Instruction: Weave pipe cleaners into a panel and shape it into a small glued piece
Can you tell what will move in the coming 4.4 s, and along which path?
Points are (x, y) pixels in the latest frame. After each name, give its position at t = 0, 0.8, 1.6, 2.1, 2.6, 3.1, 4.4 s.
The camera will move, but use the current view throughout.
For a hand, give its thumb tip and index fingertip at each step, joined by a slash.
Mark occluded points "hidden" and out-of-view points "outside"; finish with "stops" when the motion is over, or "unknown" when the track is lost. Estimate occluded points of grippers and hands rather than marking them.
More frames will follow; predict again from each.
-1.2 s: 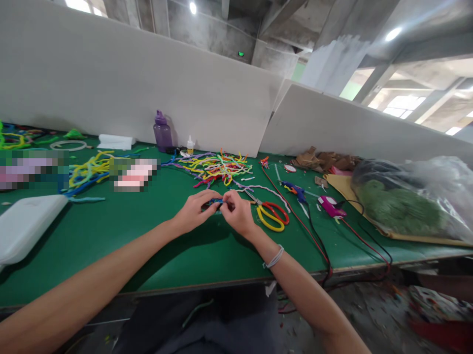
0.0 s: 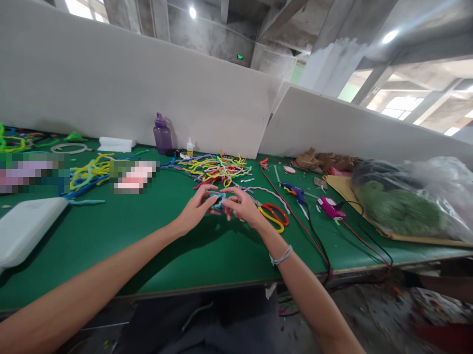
left hand: (217, 197)/(220, 191) (218, 199)/(224, 197) (218, 200)/(221, 203) (220, 205)/(222, 199) (217, 205)/(220, 203) (218, 203)/(219, 201) (216, 203)/(217, 194)
right hand: (222, 204)/(220, 193) (224, 202)/(220, 195) (222, 200)/(223, 203) (224, 201)/(224, 201) (222, 205)/(221, 202) (225, 200)/(222, 202) (226, 201)/(227, 205)

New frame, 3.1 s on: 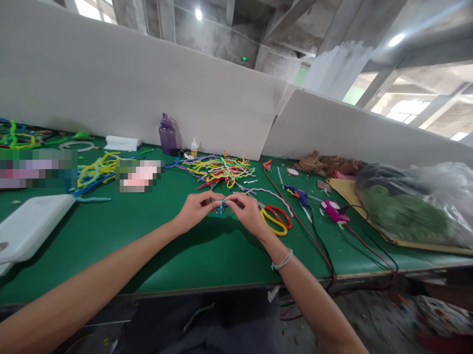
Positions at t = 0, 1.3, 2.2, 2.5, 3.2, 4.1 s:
blue woven pipe cleaner piece: (221, 206) (224, 195) (225, 201) (223, 211) (223, 197) (222, 200)
right hand: (229, 201)/(225, 202) (229, 201)/(230, 206) (229, 205)/(230, 201) (229, 208)/(227, 191) (229, 204)/(227, 198) (227, 208)/(222, 201)

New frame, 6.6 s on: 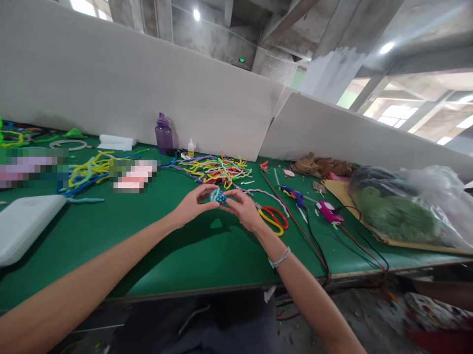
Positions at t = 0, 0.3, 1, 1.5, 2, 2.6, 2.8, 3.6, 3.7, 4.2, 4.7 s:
blue woven pipe cleaner piece: (218, 198) (213, 204) (207, 201) (203, 199) (202, 204) (202, 207) (204, 211) (204, 205) (204, 208) stops
thin wooden stick: hidden (239, 204) (234, 204) (231, 198) (225, 200) (223, 210) (218, 209) (219, 209) (220, 210) (220, 207) (222, 204)
left hand: (218, 205)/(218, 189) (219, 215)/(220, 197) (219, 211)/(219, 194) (214, 199)/(220, 190) (201, 182)/(217, 197) (209, 189)/(217, 204) (213, 194)/(219, 207) (211, 192)/(216, 201) (213, 193)/(216, 204) (216, 201)/(219, 206) (214, 199)/(215, 210)
right hand: (229, 198)/(225, 195) (246, 194)/(245, 193) (237, 205)/(235, 205) (236, 202)/(232, 203) (233, 207)/(228, 208) (226, 212)/(223, 213) (222, 212)/(220, 211) (221, 212)/(221, 212) (219, 212)/(221, 213) (222, 210)/(223, 210) (226, 206)/(225, 206)

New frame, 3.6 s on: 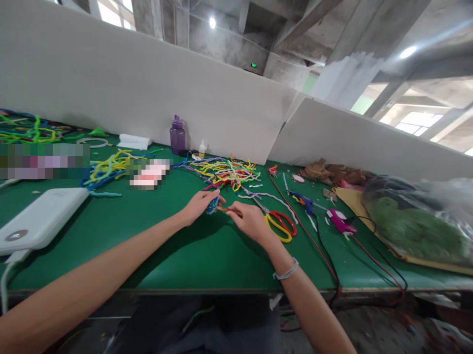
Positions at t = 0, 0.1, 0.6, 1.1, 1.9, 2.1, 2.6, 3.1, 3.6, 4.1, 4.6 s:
blue woven pipe cleaner piece: (213, 206) (213, 208) (215, 213) (215, 211) (206, 201) (206, 200) (209, 208) (214, 214) (216, 216) (217, 205) (217, 202)
thin wooden stick: (228, 210) (228, 211) (229, 209) (231, 205) (211, 218) (212, 216) (221, 216) (220, 220) (220, 218) (230, 211) (228, 208)
left hand: (221, 193)/(225, 202) (222, 194)/(225, 205) (225, 202)/(227, 207) (224, 199)/(224, 211) (203, 185)/(212, 197) (205, 183)/(214, 194) (216, 187)/(220, 210) (222, 193)/(223, 213) (225, 196)/(223, 213) (220, 189)/(225, 202) (218, 190)/(223, 200)
right hand: (229, 213)/(230, 213) (228, 213)/(229, 214) (230, 211)/(231, 211) (235, 207)/(234, 207) (209, 223)/(214, 226) (212, 221)/(215, 223) (229, 219)/(225, 216) (226, 222)/(222, 221) (225, 221)/(224, 221) (237, 215)/(238, 216) (231, 212)/(235, 213)

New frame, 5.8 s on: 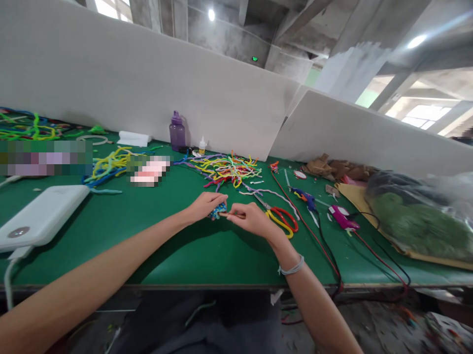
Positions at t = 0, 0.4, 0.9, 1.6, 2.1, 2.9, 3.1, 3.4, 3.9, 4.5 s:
blue woven pipe cleaner piece: (219, 209) (215, 203) (219, 212) (230, 203) (229, 203) (228, 200) (228, 203) (233, 200) (231, 201) (230, 204)
thin wooden stick: (228, 215) (233, 207) (237, 208) hidden hidden (241, 214) (241, 214) (241, 214) hidden hidden
left hand: (228, 197)/(226, 208) (222, 188)/(224, 202) (226, 196)/(231, 209) (228, 198)/(229, 203) (229, 200)/(230, 202) (232, 201)/(230, 201) (233, 204)/(228, 203) (235, 208)/(233, 202) (234, 208)/(232, 205) (233, 204)/(233, 205)
right hand: (230, 217)/(234, 220) (241, 208)/(242, 210) (229, 214)/(228, 200) (233, 208)/(228, 192) (235, 207)/(229, 197) (235, 202)/(232, 199) (233, 204)/(230, 199) (236, 200)/(236, 199) stops

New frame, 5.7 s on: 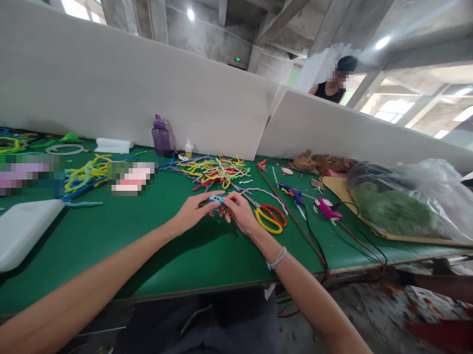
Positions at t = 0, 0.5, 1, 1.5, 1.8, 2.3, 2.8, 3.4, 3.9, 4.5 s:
left hand: (218, 204)/(224, 193) (218, 203)/(224, 194) (215, 206)/(217, 204) (215, 208)/(214, 207) (217, 210)/(215, 209) (219, 206)/(215, 207) (209, 190)/(217, 193) (219, 210)/(224, 197) (217, 207)/(220, 193) (218, 212)/(220, 196)
right hand: (224, 199)/(226, 201) (222, 204)/(224, 206) (222, 205)/(226, 206) (219, 212)/(219, 204) (220, 210)/(219, 207) (216, 212)/(220, 209) (223, 207)/(226, 205) (226, 213)/(222, 214) (223, 208)/(224, 197) (222, 207)/(222, 206)

